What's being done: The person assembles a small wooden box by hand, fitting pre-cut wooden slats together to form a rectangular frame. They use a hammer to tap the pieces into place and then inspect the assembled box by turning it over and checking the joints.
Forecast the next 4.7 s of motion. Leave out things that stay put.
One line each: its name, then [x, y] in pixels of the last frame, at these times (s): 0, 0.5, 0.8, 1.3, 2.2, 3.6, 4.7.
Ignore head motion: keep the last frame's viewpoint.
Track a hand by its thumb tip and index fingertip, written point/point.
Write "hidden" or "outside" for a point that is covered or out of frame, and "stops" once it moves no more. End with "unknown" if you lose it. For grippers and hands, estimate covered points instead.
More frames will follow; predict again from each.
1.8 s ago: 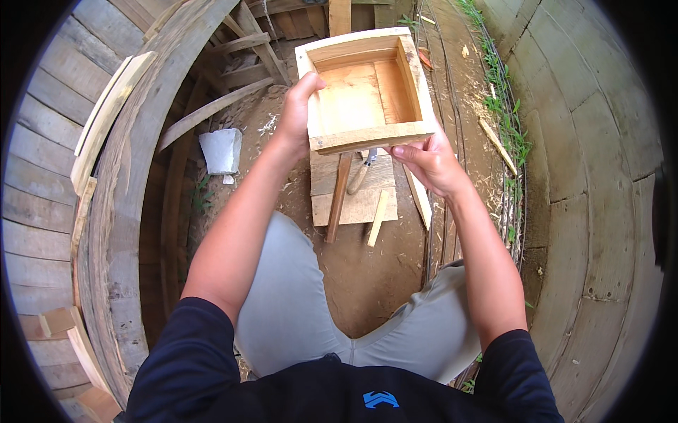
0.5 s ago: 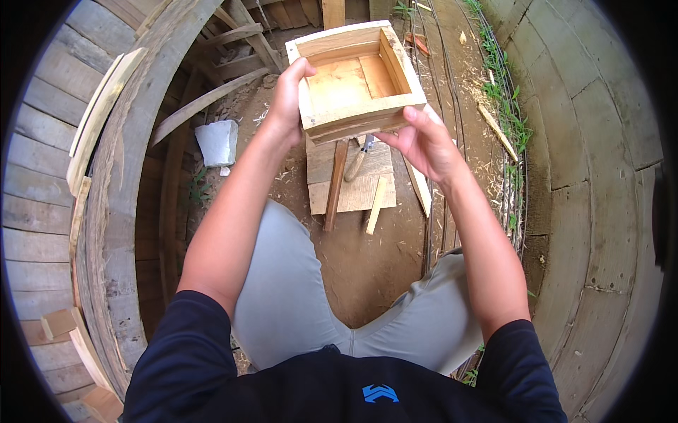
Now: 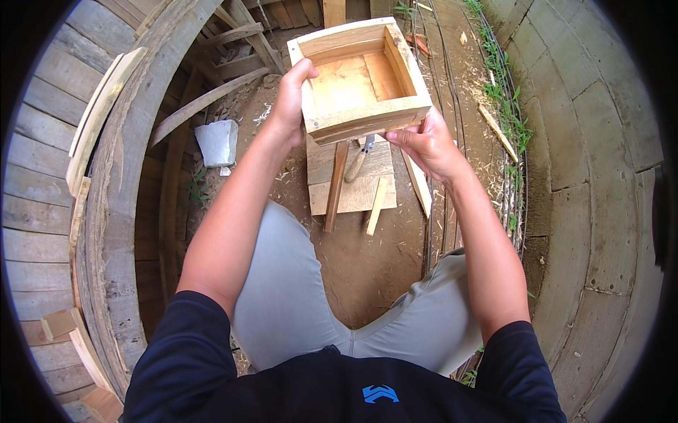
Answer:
square wooden box frame: [358, 80] [356, 81] [357, 80] [359, 80] [363, 95] [374, 102] [408, 69]
wide thin wooden panel: [341, 85] [339, 84] [341, 84] [343, 85] [344, 95] [356, 102] [397, 58]
narrow thin wooden slat: [381, 76] [382, 77] [384, 78] [383, 78] [383, 93] [397, 105] [423, 78]
left hand: [319, 66]/[339, 70] [314, 66]/[335, 67] [317, 67]/[338, 69] [317, 70]/[335, 68] [324, 73]/[338, 81] [335, 83]/[338, 71] [399, 133]/[351, 38]
right hand: [389, 137]/[394, 86] [385, 134]/[393, 82] [387, 134]/[394, 86] [385, 126]/[395, 89] [415, 95]/[397, 96] [414, 105]/[397, 104] [461, 84]/[418, 79]

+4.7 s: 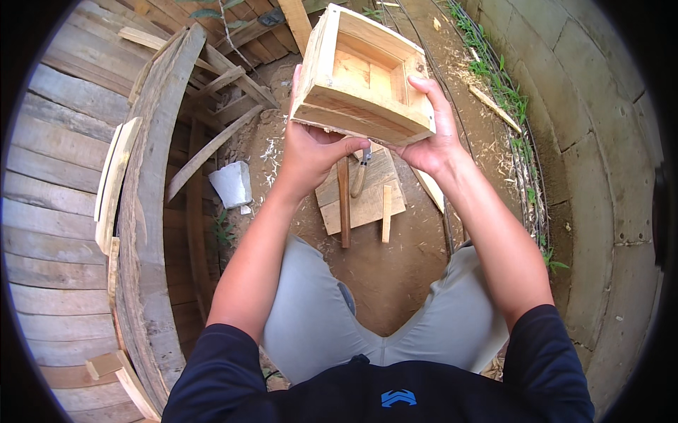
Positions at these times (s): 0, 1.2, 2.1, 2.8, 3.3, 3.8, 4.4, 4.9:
square wooden box frame: [363, 78] [373, 73] [361, 101] [362, 93] [350, 114] [346, 114] [360, 71] [352, 77]
wide thin wooden panel: [351, 72] [370, 83] [340, 100] [344, 98] [332, 115] [329, 115] [298, 88] [309, 93]
narrow thin wooden slat: [380, 82] [392, 89] [385, 95] [382, 97] [377, 123] [389, 115] [390, 115] [382, 120]
left hand: [370, 143]/[304, 68] [370, 152]/[307, 74] [330, 144]/[311, 94] [321, 104]/[330, 98] [303, 114]/[319, 104] [276, 95]/[318, 103] [273, 93]/[307, 81] [294, 94]/[306, 88]
right hand: [417, 76]/[383, 83] [432, 84]/[392, 80] [401, 114]/[390, 85] [396, 95]/[382, 97] [387, 95]/[373, 99] [392, 95]/[379, 98] [414, 82]/[393, 91] [403, 79]/[387, 88]

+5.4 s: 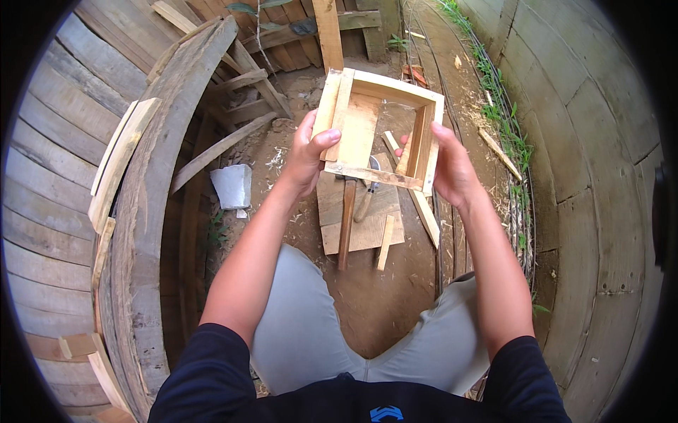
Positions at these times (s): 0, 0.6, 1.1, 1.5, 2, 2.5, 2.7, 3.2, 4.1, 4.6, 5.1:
square wooden box frame: [383, 130] [401, 129] [396, 129] [396, 131] [405, 133] [402, 135] [394, 136] [397, 135] [400, 136] [394, 151] [394, 150]
wide thin wooden panel: [353, 127] [353, 124] [369, 126] [371, 128] [376, 137] [385, 139] [381, 143] [388, 140] [391, 144] [376, 155] [377, 153]
narrow thin wooden slat: [407, 154] [418, 143] [414, 142] [414, 144] [418, 144] [415, 148] [406, 149] [406, 151] [413, 154] [410, 162] [412, 163]
left hand: [337, 128]/[338, 110] [319, 112]/[350, 120] [329, 110]/[365, 120] [326, 112]/[360, 121] [342, 120]/[362, 126] [340, 119]/[355, 117] [338, 120]/[356, 122] [339, 122]/[365, 125] [345, 121]/[375, 133] [367, 128]/[370, 138] [366, 138]/[360, 130]
right hand: [431, 122]/[412, 128] [431, 135]/[417, 133] [425, 132]/[413, 135] [427, 145]/[410, 141] [439, 145]/[415, 136] [437, 146]/[413, 135] [431, 147]/[408, 137] [435, 147]/[409, 137] [437, 145]/[412, 137] [423, 149]/[409, 147] [426, 150]/[415, 134]

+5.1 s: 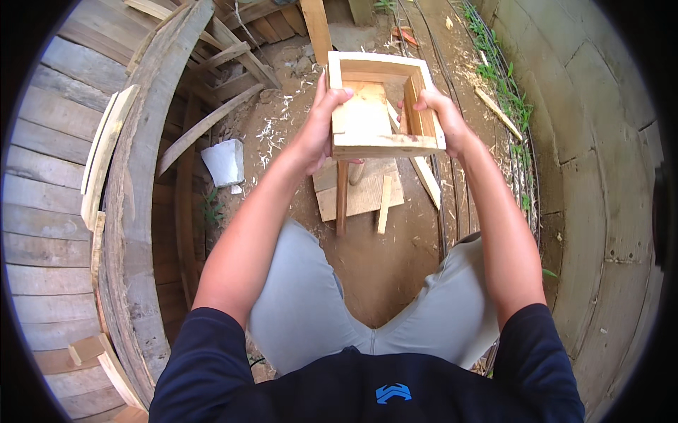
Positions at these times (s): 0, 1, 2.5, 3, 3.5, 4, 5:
square wooden box frame: [383, 105] [377, 99] [362, 97] [362, 107] [347, 93] [347, 97] [311, 189]
wide thin wooden panel: [364, 109] [356, 96] [345, 100] [346, 107] [343, 99] [343, 96] [298, 122]
narrow thin wooden slat: [404, 117] [402, 92] [387, 100] [382, 107] [376, 99] [385, 94] [324, 196]
left hand: [350, 93]/[346, 87] [339, 104]/[323, 64] [319, 93]/[327, 78] [325, 84]/[347, 103] [298, 84]/[324, 88] [297, 120]/[312, 98] [240, 114]/[260, 105]
right hand: [417, 102]/[405, 88] [421, 81]/[395, 85] [418, 69]/[380, 77] [406, 77]/[375, 90] [404, 72]/[365, 79] [413, 94]/[391, 65] [352, 244]/[344, 166]

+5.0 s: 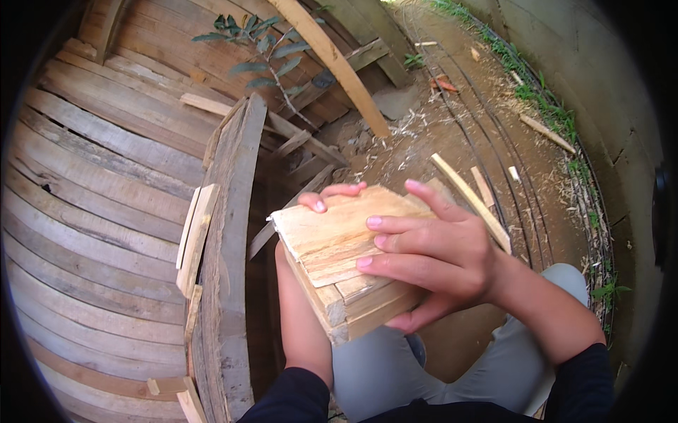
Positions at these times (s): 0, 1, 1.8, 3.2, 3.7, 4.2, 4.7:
square wooden box frame: [360, 275] [366, 236] [399, 200] stops
wide thin wooden panel: [344, 227] [341, 199] [387, 207] [387, 202] stops
narrow thin wooden slat: [371, 279] [394, 206] [422, 201] [423, 197] [421, 196] stops
left hand: [305, 220]/[319, 212] [351, 247]/[343, 188] [349, 183]/[377, 172] [339, 171]/[380, 166] [345, 169]/[383, 168] [344, 169]/[383, 170] [339, 172]/[380, 175]
right hand: [388, 314]/[371, 262] [430, 256]/[398, 201] [443, 171]/[431, 177] [441, 165]/[428, 177] [439, 163]/[425, 185] [441, 169]/[423, 186] [442, 168]/[422, 175]

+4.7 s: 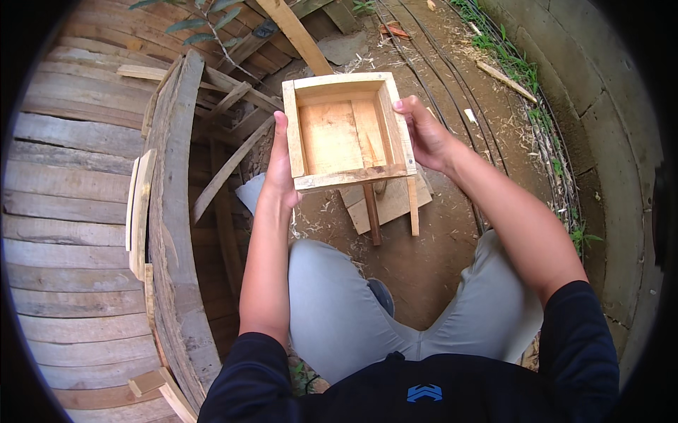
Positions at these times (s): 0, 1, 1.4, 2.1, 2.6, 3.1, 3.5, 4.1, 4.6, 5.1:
square wooden box frame: [347, 131] [347, 129] [334, 113] [350, 120] [352, 120] [370, 100] [393, 83] [391, 80] [403, 78] [414, 79]
wide thin wooden panel: [329, 137] [331, 135] [322, 125] [338, 132] [337, 130] [358, 107] [386, 82] [388, 79] [400, 77] [412, 77]
narrow thin wooden slat: [368, 133] [370, 126] [362, 104] [379, 113] [380, 118] [394, 101] [419, 82] [418, 82] [427, 81] [437, 80]
left hand: [276, 109]/[323, 111] [278, 110]/[324, 102] [250, 118]/[300, 92] [264, 119]/[317, 92] [274, 108]/[323, 94] [259, 134]/[276, 140] [494, 330]/[474, 313] [470, 233]/[431, 214] [362, 145]/[360, 141] [423, 210]/[400, 206]
right hand: [394, 97]/[371, 110] [393, 88]/[370, 105] [391, 65]/[364, 81] [381, 81]/[371, 94] [386, 89]/[366, 98] [400, 76]/[386, 82] [418, 63]/[409, 67] [423, 60]/[409, 63] [424, 60]/[421, 66] [429, 59]/[425, 65]

